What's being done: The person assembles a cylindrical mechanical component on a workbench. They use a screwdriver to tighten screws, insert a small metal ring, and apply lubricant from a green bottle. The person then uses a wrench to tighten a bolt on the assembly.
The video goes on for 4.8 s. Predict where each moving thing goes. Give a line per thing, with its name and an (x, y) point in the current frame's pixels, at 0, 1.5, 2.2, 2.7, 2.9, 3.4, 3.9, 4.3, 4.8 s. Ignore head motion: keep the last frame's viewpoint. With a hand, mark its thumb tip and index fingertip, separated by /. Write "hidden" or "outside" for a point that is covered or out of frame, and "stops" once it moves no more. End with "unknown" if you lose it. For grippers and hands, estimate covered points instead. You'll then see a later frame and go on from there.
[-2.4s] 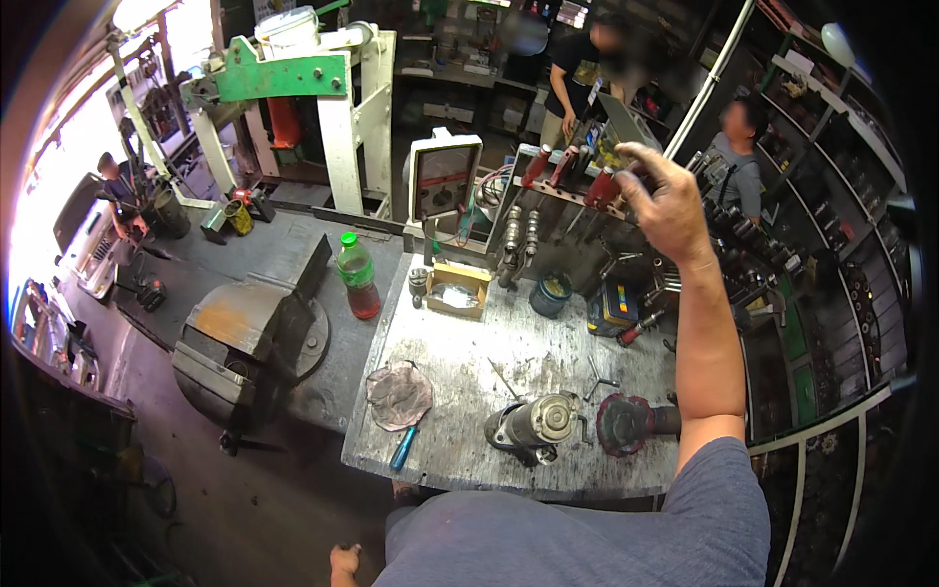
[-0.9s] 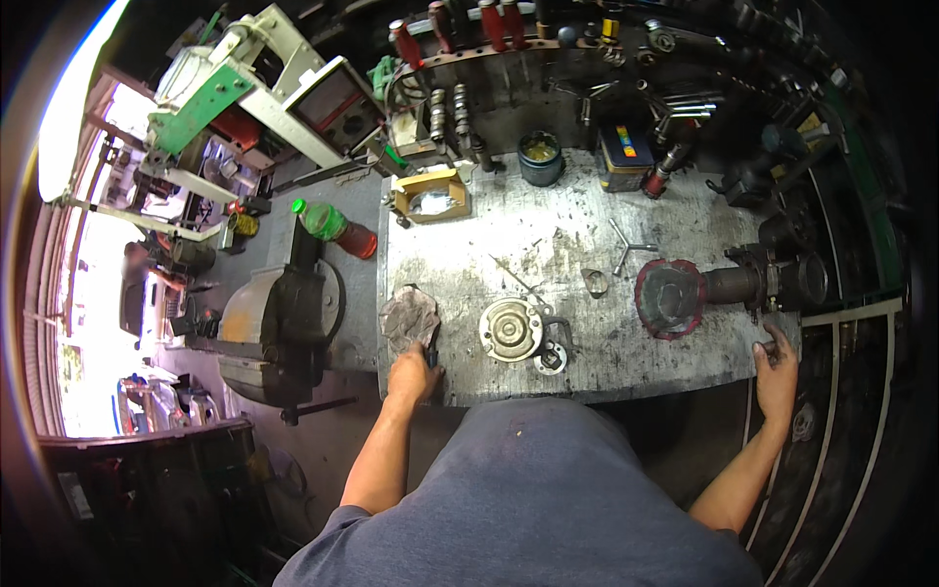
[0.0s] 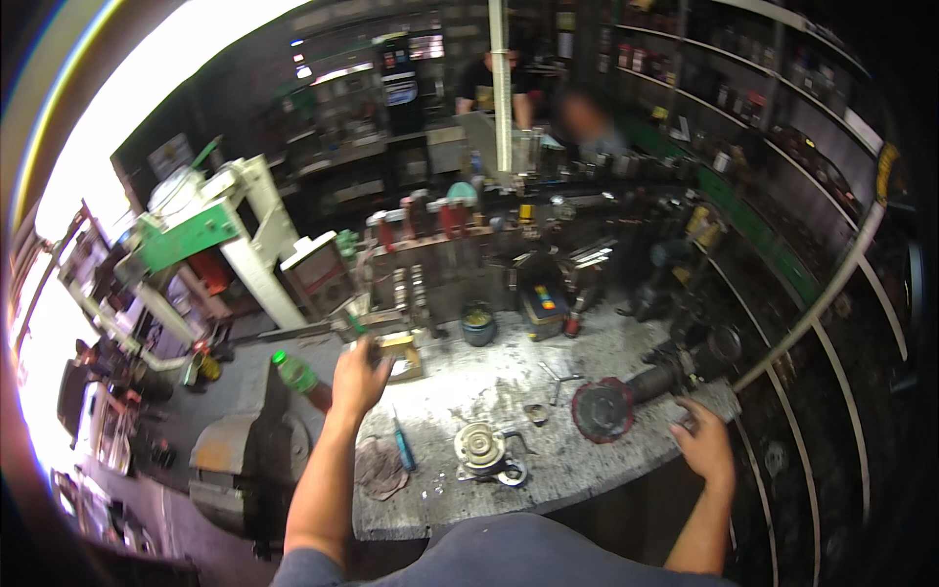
long red-handled screwdriver: (420, 225) (576, 350) (529, 367) (516, 383) (503, 411) (515, 379) (509, 377) (505, 371) (532, 365)
left hand: (391, 365)/(375, 349) (467, 421)/(447, 384) (494, 438)/(497, 424) (493, 438)/(496, 421) (496, 437)/(499, 417) (507, 428)/(510, 408) (508, 424)/(517, 408) (496, 428)/(504, 401) (463, 454)/(463, 442)
right hand: (671, 430)/(677, 401) (607, 301)/(541, 312) (547, 296)/(496, 328) (519, 332)/(492, 336) (486, 386)/(460, 383) (506, 385)/(516, 353) (497, 386)/(489, 356) (482, 378)/(485, 342) (487, 338)/(486, 320)

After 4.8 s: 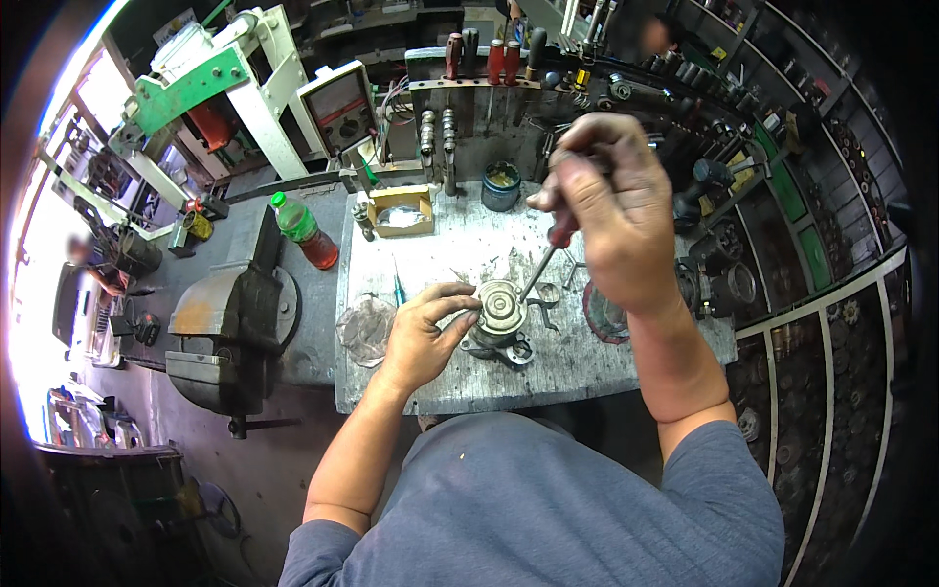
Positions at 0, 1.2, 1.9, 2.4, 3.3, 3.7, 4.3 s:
metal starter motor: (499, 316) (498, 318) (498, 319) (500, 320) (499, 315) (496, 317) (514, 302)
long red-handled screwdriver: (559, 238) (496, 282) (486, 259) (487, 250) (495, 255) (487, 274) (475, 306)
left hand: (474, 320)/(476, 305) (477, 318)/(481, 306) (471, 332)/(482, 301) (483, 336)/(482, 301) (514, 342)/(494, 279) (518, 337)/(487, 277) (528, 326)/(499, 269)
right hand: (560, 158)/(561, 137) (515, 264)/(503, 246) (489, 264)/(492, 209) (486, 281)/(498, 226) (478, 244)/(497, 209) (474, 261)/(461, 223) (581, 248)/(536, 280)

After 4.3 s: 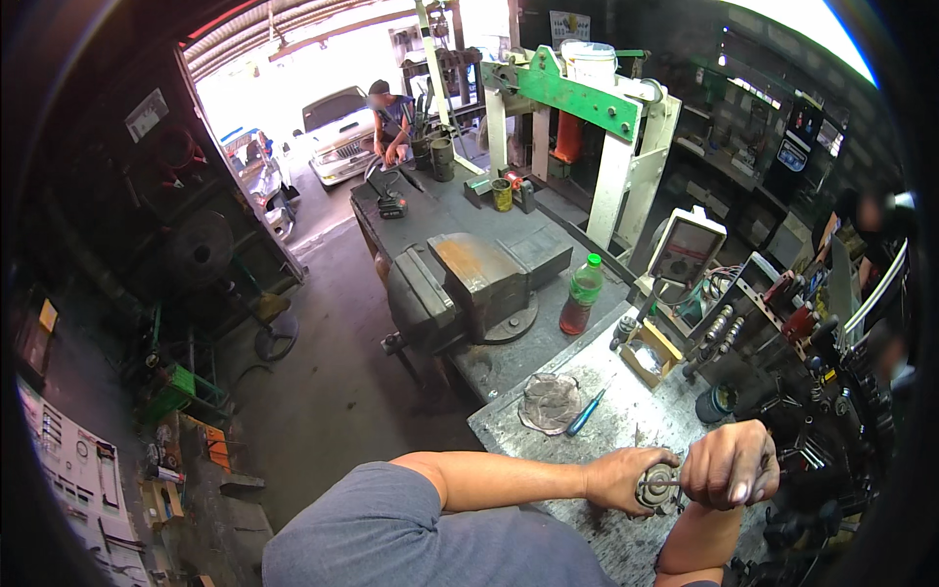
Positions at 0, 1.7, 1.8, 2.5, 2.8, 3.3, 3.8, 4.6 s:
long red-handled screwdriver: (684, 481) (689, 485) (683, 483) (710, 478) (687, 471) (710, 467) (697, 481) hidden
right hand: (752, 501)/(724, 498) (738, 499)/(727, 460) (742, 489)/(726, 455) (769, 458)/(770, 427) (757, 464)/(738, 453) (766, 440)/(756, 405) (748, 465)/(737, 428) (740, 472)/(710, 483)

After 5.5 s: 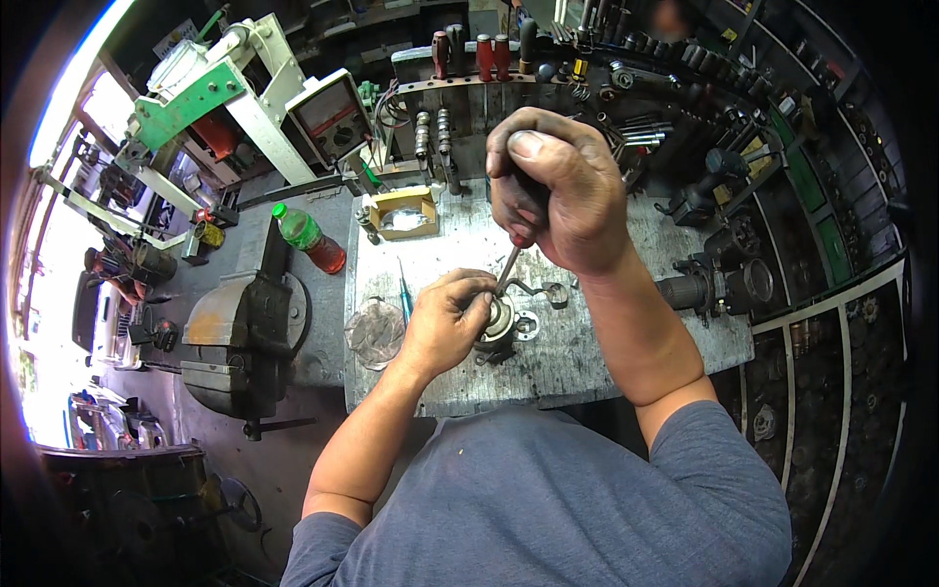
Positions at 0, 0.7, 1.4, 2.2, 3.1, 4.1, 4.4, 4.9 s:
metal starter motor: (496, 326) (496, 326) (497, 327) (505, 320) (465, 326) (497, 320) (486, 319) (486, 319)
long red-handled screwdriver: (519, 239) (517, 239) (505, 240) (476, 269) (482, 267) (701, 165) (594, 238) (617, 241)
left hand: (483, 299)/(491, 288) (488, 294)/(492, 285) (504, 284)/(512, 256) (515, 306)/(522, 286) (539, 306)/(536, 289) (501, 311)/(493, 276) (443, 336)/(415, 302) (488, 361)/(448, 293)
right hand: (519, 137)/(490, 169) (482, 143)/(474, 154) (489, 235)/(481, 187) (542, 220)/(462, 217) (604, 215)/(563, 270) (645, 207)/(571, 194) (601, 249)/(601, 240) (579, 254)/(577, 243)

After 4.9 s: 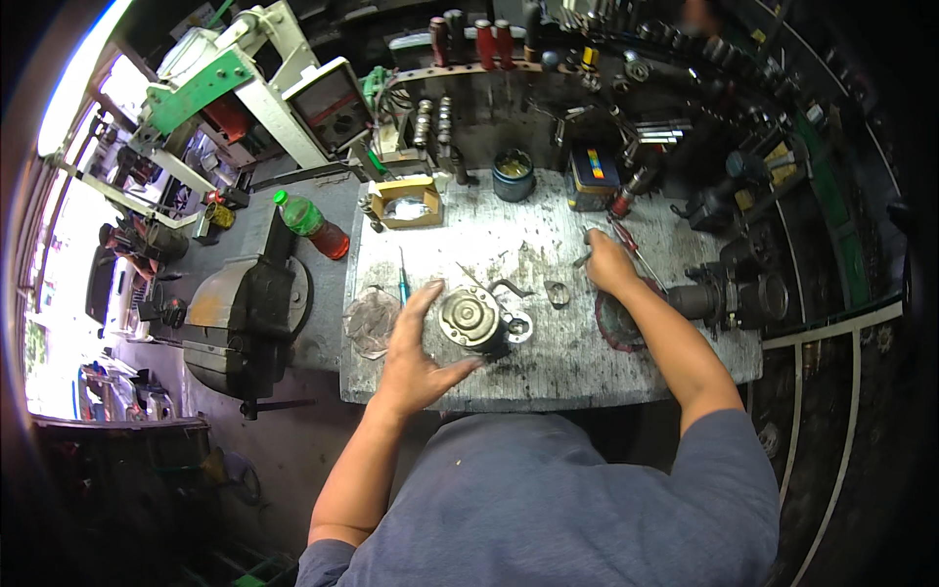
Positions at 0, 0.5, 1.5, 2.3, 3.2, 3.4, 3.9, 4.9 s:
Y-shaped socket wrench: (588, 252) (492, 269) (481, 304) (516, 362) (582, 237) (601, 284) (610, 290) (610, 290)
left hand: (475, 362)/(437, 289) (513, 350)/(489, 274) (521, 345)/(490, 277) (522, 346)/(494, 275) (451, 324)/(437, 259) (406, 228)/(389, 212) (428, 207)/(391, 204) (408, 208)/(402, 203)
right hand: (587, 253)/(585, 241) (522, 270)/(503, 273) (499, 302)/(505, 286) (499, 353)/(511, 336) (591, 257)/(566, 221) (607, 291)/(600, 267) (601, 358)/(609, 327) (444, 237)/(442, 219)

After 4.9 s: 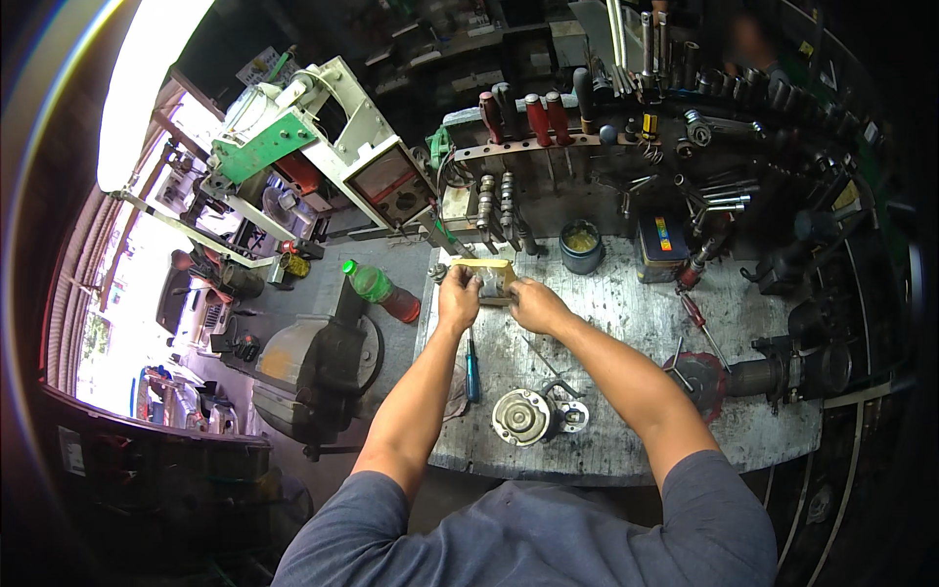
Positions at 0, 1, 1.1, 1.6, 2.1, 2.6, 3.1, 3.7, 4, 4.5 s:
silver cylindrical solenoid: (483, 283) (505, 333) (496, 340) (449, 366) (452, 391) (450, 384) (434, 385) (434, 472) (457, 505) (567, 511)
small yellow cardboard box: (483, 279) (495, 279) (495, 279) (495, 279) (495, 279) (507, 276) (492, 283) stops
clear plastic wrapper: (487, 282) (500, 325) (492, 331) (485, 337) (494, 343) (494, 343) (494, 343) (494, 343) hidden hidden
small metal plunger: hidden (475, 293) (475, 293) (475, 293) (478, 294) (477, 287) (475, 279) (433, 470) (460, 505) (570, 510)
left hand: (478, 277)/(471, 272) (481, 312)/(516, 310) (476, 318)/(511, 316) (435, 355)/(456, 356) (472, 393)/(450, 382) (469, 394)/(449, 369) (460, 396)/(433, 368) (468, 490)/(435, 434) (480, 517)/(465, 471) (571, 520)/(566, 505)
right hand: (512, 309)/(511, 289) (515, 314)/(508, 311) (508, 320)/(493, 311) (501, 317)/(500, 300) (497, 310)/(484, 300) (493, 292)/(495, 291) (483, 274)/(486, 270) (482, 488)/(448, 470) (490, 517)/(474, 494) (605, 474)/(562, 478)

